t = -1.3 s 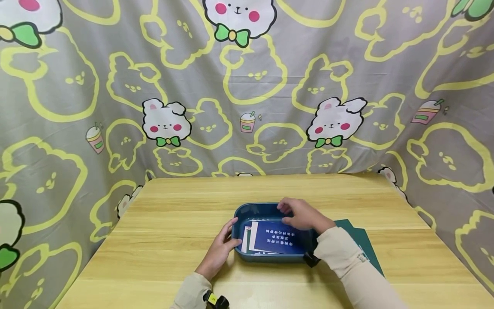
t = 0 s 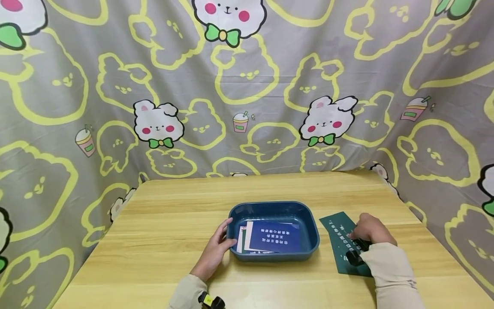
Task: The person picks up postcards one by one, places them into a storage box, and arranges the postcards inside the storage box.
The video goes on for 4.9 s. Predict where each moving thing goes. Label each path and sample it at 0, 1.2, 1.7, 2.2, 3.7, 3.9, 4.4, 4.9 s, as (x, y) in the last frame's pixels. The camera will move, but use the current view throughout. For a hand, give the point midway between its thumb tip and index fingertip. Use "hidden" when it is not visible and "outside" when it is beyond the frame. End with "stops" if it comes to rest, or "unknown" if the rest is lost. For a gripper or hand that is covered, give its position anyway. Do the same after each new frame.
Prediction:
green postcard with two lines of text: (343, 238) (340, 206) (335, 201) (321, 194) (279, 220) (278, 225) (275, 234) (275, 237)
right hand: (356, 233) (351, 204) (348, 197) (333, 189) (283, 211) (279, 213) (275, 219) (296, 205)

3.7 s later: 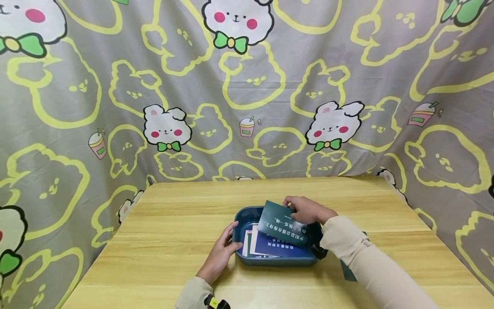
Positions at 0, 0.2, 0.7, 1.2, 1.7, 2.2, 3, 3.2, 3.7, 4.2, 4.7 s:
green postcard with two lines of text: (285, 224) (284, 228) (281, 238) stops
green postcard with three lines of text: (349, 272) (349, 272) (349, 272) (349, 272) (349, 272) (351, 253) (353, 231) (353, 227) (354, 219) (351, 213) (345, 204)
right hand: (288, 215) (284, 217) (280, 222) (302, 209) (341, 215) unknown

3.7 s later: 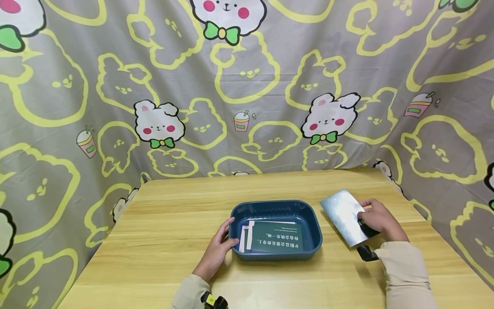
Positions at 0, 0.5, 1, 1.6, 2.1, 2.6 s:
green postcard with three lines of text: (350, 218) (348, 211) (340, 202) (322, 199) (302, 204) (288, 215)
right hand: (363, 212) (361, 206) (353, 196) (333, 189) (313, 193) (297, 202)

